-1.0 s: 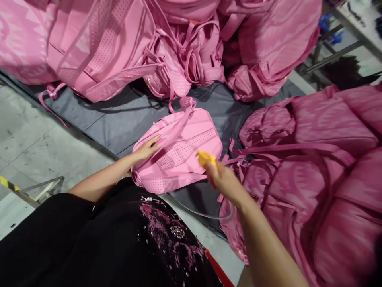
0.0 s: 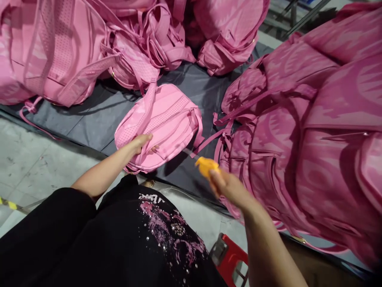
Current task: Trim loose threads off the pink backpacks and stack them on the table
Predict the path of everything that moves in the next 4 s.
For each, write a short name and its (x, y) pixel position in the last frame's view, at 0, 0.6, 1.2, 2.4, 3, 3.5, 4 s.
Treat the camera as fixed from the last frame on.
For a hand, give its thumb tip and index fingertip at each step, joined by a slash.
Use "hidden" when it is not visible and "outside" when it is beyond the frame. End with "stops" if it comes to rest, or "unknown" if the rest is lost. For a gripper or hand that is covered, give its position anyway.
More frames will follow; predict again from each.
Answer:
small pink backpack: (158, 128) (161, 127) (162, 125) (168, 118) (167, 119) (173, 116) (195, 101)
yellow tool with thin metal tip: (207, 167) (185, 161) (165, 180) (169, 199) (150, 184) (159, 184) (166, 192)
left hand: (155, 135)/(156, 141) (159, 140)/(160, 142) (132, 128)/(134, 130) (140, 119)/(154, 129) (148, 157)/(155, 145) (167, 148)/(182, 140) (173, 102)/(166, 77)
right hand: (207, 169)/(202, 176) (190, 160)/(191, 163) (160, 184)/(164, 185) (165, 203)/(165, 204) (148, 187)/(150, 189) (157, 187)/(158, 187) (159, 193)/(165, 185)

